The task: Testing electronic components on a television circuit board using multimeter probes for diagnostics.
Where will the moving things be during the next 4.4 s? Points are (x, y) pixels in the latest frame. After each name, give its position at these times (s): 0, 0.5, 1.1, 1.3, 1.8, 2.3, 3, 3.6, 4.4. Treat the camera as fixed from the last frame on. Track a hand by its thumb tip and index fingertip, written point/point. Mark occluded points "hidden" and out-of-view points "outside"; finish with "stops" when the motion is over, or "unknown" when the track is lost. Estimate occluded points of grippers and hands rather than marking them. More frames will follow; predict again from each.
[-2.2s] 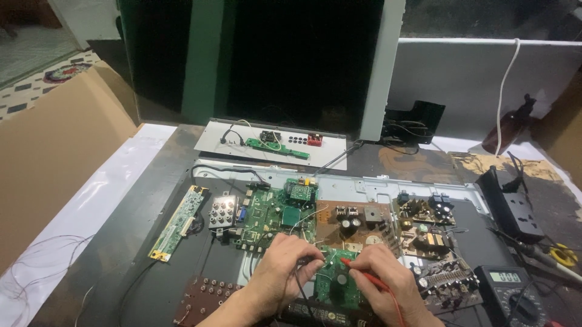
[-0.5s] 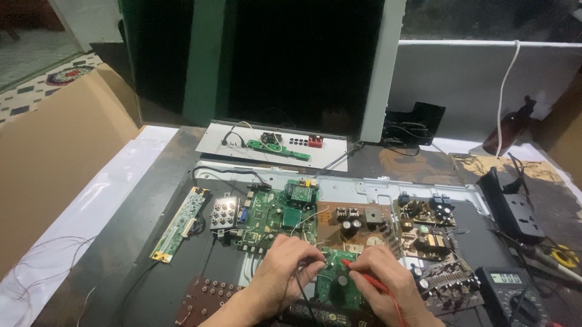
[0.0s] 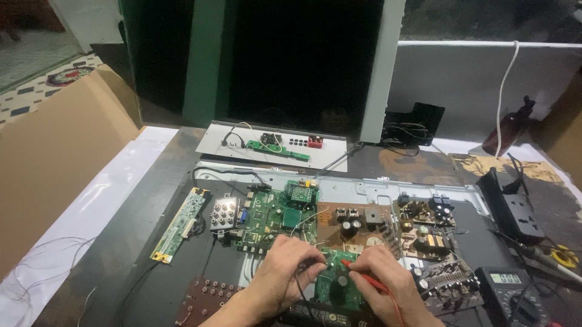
red multimeter probe: (362, 273) (362, 274) (362, 273) (363, 273) (362, 271) (362, 272) (362, 272) (363, 273) (376, 271)
left hand: (325, 267)/(322, 266) (328, 272)/(323, 268) (325, 270)/(321, 266) (325, 270)/(321, 269) (326, 272)/(320, 272) (326, 274)/(321, 272) (325, 266)/(319, 267) (326, 270)/(318, 273) (318, 264)/(309, 278)
right hand: (350, 273)/(348, 275) (349, 272)/(352, 276) (350, 270)/(350, 272) (350, 269)/(352, 272) (349, 271)/(348, 270) (350, 270)/(350, 273) (350, 269)/(350, 273) (350, 272)/(349, 273) (365, 266)/(367, 271)

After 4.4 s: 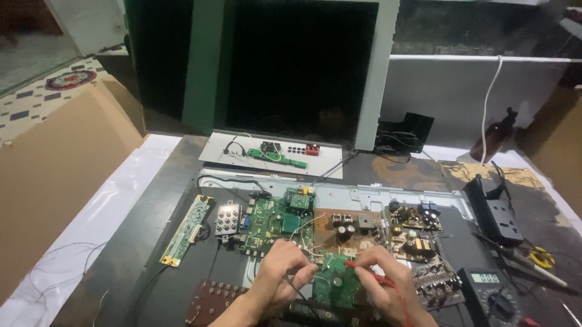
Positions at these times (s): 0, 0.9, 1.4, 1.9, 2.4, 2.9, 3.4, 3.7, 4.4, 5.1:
red multimeter probe: (367, 272) (364, 283) (363, 286) (364, 288) (363, 289) (362, 289) (362, 291) (365, 289) stops
black multimeter probe: (298, 269) (303, 297) (305, 301) (306, 300) (310, 300) (310, 301) (307, 298) stops
left hand: (314, 266)/(306, 279) (319, 301)/(314, 300) (323, 306)/(316, 304) (324, 304)/(315, 302) (327, 306)/(318, 305) (327, 306)/(317, 304) (324, 302)/(315, 301) (323, 300)/(315, 302) (322, 300)/(314, 301) (320, 296)/(314, 301)
right hand: (358, 267)/(360, 272) (355, 282)/(358, 287) (351, 281)/(358, 289) (352, 283)/(357, 290) (351, 280)/(362, 291) (351, 284)/(359, 292) (350, 277)/(364, 293) (352, 279)/(364, 291) stops

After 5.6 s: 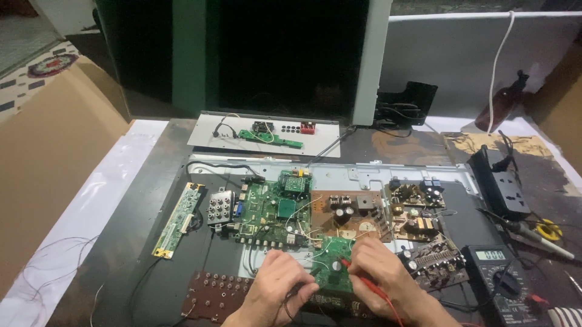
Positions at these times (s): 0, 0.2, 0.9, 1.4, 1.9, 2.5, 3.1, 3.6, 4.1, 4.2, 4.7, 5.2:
red multimeter probe: (361, 277) (357, 281) (349, 291) (347, 290) (347, 288) (353, 276) (353, 277) (353, 276) (353, 276) (352, 276) (357, 269) (358, 263)
black multimeter probe: (301, 282) (300, 281) (295, 281) (295, 281) (295, 280) (288, 270) (275, 260) (288, 269) (295, 271) stops
left hand: (316, 285)/(309, 285) (314, 282)/(307, 285) (310, 284)/(304, 287) (311, 283)/(304, 287) (311, 282)/(304, 284) (302, 270)/(299, 278) (289, 257)/(287, 261) (307, 268)/(301, 270) (310, 273)/(307, 270) stops
right hand: (348, 267)/(361, 279) (338, 285)/(352, 284) (332, 287)/(345, 295) (332, 289)/(339, 293) (334, 289)/(338, 290) (341, 274)/(344, 276) (341, 270)/(346, 277) (339, 271)/(345, 276) (338, 271)/(345, 278) (339, 271)/(344, 276) (344, 266)/(346, 267) (346, 261)/(349, 260)

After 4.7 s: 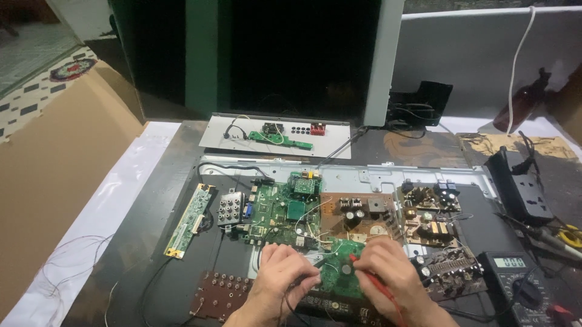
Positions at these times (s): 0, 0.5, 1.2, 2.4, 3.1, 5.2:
red multimeter probe: (367, 273) (369, 268) (386, 278) outside outside (441, 324)
black multimeter probe: (307, 272) (308, 273) (309, 274) (510, 288) (514, 299) hidden
left hand: (321, 276)/(315, 276) (320, 276)/(315, 277) (319, 281)/(311, 280) outside/(510, 300) outside outside
right hand: (354, 270)/(356, 272) (357, 265)/(360, 264) (369, 270)/(368, 273) (502, 324)/(510, 306) outside outside

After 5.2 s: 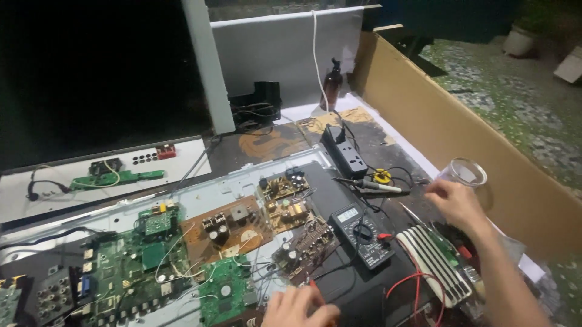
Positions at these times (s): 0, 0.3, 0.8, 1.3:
left hand: (348, 321)/(339, 314) (340, 322)/(333, 321) (354, 316)/(345, 312) (358, 318)/outside
right hand: (428, 195)/(425, 194) (427, 225)/(431, 227) stops

